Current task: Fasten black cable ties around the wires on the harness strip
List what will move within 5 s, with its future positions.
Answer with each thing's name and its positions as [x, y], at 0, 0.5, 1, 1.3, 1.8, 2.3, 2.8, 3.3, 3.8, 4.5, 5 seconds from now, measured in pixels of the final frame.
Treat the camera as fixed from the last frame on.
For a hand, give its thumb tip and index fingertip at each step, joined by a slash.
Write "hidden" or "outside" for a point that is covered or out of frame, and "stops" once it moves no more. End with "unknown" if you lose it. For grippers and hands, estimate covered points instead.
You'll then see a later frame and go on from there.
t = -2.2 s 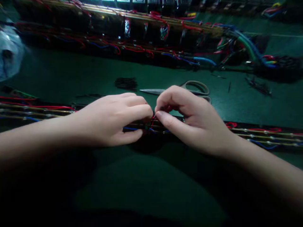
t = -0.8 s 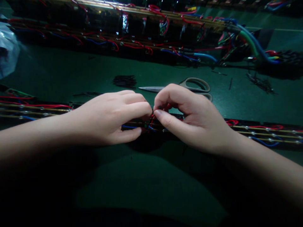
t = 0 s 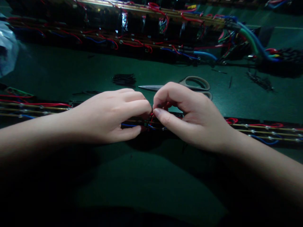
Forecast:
black cable tie: [152, 112] [152, 112] [151, 113] [151, 114] [148, 118] [149, 118] [149, 119] [150, 115] [148, 117] [147, 113] [148, 113]
left hand: [140, 120]/[141, 120] [139, 121]/[141, 120] [140, 120]/[141, 120] [139, 119]/[142, 120] [139, 118]/[142, 119] [141, 120]/[143, 120] [137, 126]/[141, 134] [142, 125]/[142, 132] [146, 128]/[144, 131] [147, 123]/[138, 128] [146, 123]/[139, 129]
right hand: [158, 109]/[157, 113] [158, 110]/[157, 114] [158, 111]/[155, 115] [158, 110]/[156, 114] [166, 96]/[168, 98] [159, 111]/[152, 114] [156, 114]/[151, 118] [154, 116]/[151, 117] [157, 115]/[151, 119] [153, 119]/[150, 124] [153, 120]/[153, 125]

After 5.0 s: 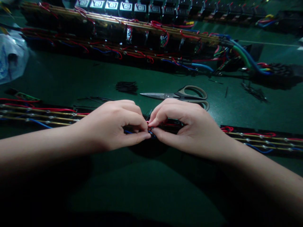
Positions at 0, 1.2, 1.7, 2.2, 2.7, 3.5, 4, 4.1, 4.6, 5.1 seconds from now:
black cable tie: [148, 120] [149, 119] [149, 119] [150, 117] [150, 116] [150, 116] [151, 116] [150, 116] [150, 116] [146, 127]
left hand: [147, 130]/[140, 134] [147, 128]/[142, 134] [147, 127]/[142, 131] [146, 127]/[141, 131] [145, 124]/[143, 128] [144, 125]/[144, 128] [144, 126]/[143, 129] [143, 127]/[144, 130] [143, 126]/[142, 129] [144, 133]/[135, 138]
right hand: [153, 127]/[153, 131] [155, 125]/[150, 128] [155, 125]/[149, 128] [153, 127]/[151, 129] [154, 125]/[151, 130] [156, 123]/[152, 130] [155, 124]/[151, 131] [156, 124]/[152, 131] [160, 120]/[153, 126] [152, 134]/[145, 125]

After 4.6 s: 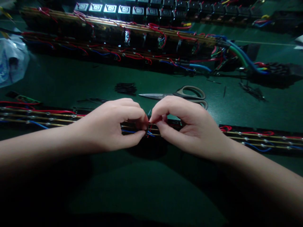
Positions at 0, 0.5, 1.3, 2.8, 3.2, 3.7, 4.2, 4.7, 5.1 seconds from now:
black cable tie: [149, 116] [145, 127] [145, 130] [145, 136] [145, 136] [145, 135] [146, 136] stops
left hand: [142, 127]/[141, 129] [143, 134]/[134, 139] [137, 148]/[140, 149] [134, 151]/[146, 152] [136, 158]/[147, 159] [139, 156]/[146, 157] [138, 155]/[148, 153] [135, 163]/[146, 157] [134, 164]/[145, 158]
right hand: [159, 120]/[152, 126] [151, 134]/[144, 126] [144, 139]/[140, 125] [148, 135]/[143, 135] [148, 134]/[144, 135] [150, 137]/[141, 134] [149, 136]/[142, 132] stops

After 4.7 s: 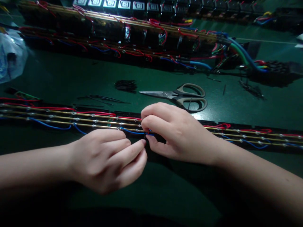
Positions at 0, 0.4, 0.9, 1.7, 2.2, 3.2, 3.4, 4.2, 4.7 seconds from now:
left hand: [135, 159]/[145, 153] [134, 160]/[145, 154] [135, 158]/[146, 156] [138, 167]/[145, 161] [137, 165]/[142, 159] [136, 161]/[140, 156] [136, 168]/[143, 162] [135, 160]/[142, 157] [136, 165]/[144, 159]

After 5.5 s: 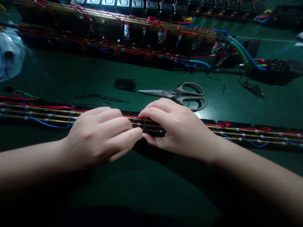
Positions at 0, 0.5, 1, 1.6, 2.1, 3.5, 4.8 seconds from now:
long harness strip with brass rails and wires: [147, 125] [147, 125] [149, 124] [149, 124] [149, 125] [151, 123] [153, 124]
black cable tie: [144, 125] [145, 124] [148, 120] [148, 117] [150, 113] [152, 117] hidden
left hand: [135, 135]/[138, 133] [133, 127]/[136, 120] [134, 126]/[137, 118] [136, 125]/[138, 120] [136, 125]/[139, 118] [137, 123]/[138, 116] [138, 126]/[136, 111]
right hand: [144, 131]/[141, 119] [145, 129]/[141, 123] [148, 129]/[145, 120] [151, 119]/[149, 121] [155, 119]/[153, 122] [157, 109]/[148, 112] [155, 128]/[157, 121]

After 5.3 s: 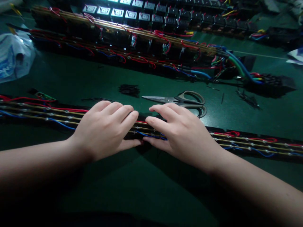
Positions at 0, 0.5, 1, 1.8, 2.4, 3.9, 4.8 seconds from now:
long harness strip with brass rails and wires: [159, 131] [164, 131] [165, 132] stops
left hand: [141, 135]/[134, 117] [140, 135]/[135, 116] [141, 137]/[136, 118] [137, 139]/[136, 117] [135, 140]/[134, 116] [136, 136]/[136, 116] [108, 97]/[110, 89]
right hand: [146, 134]/[147, 123] [152, 134]/[154, 127] [152, 134]/[155, 127] [150, 136]/[147, 123] stops

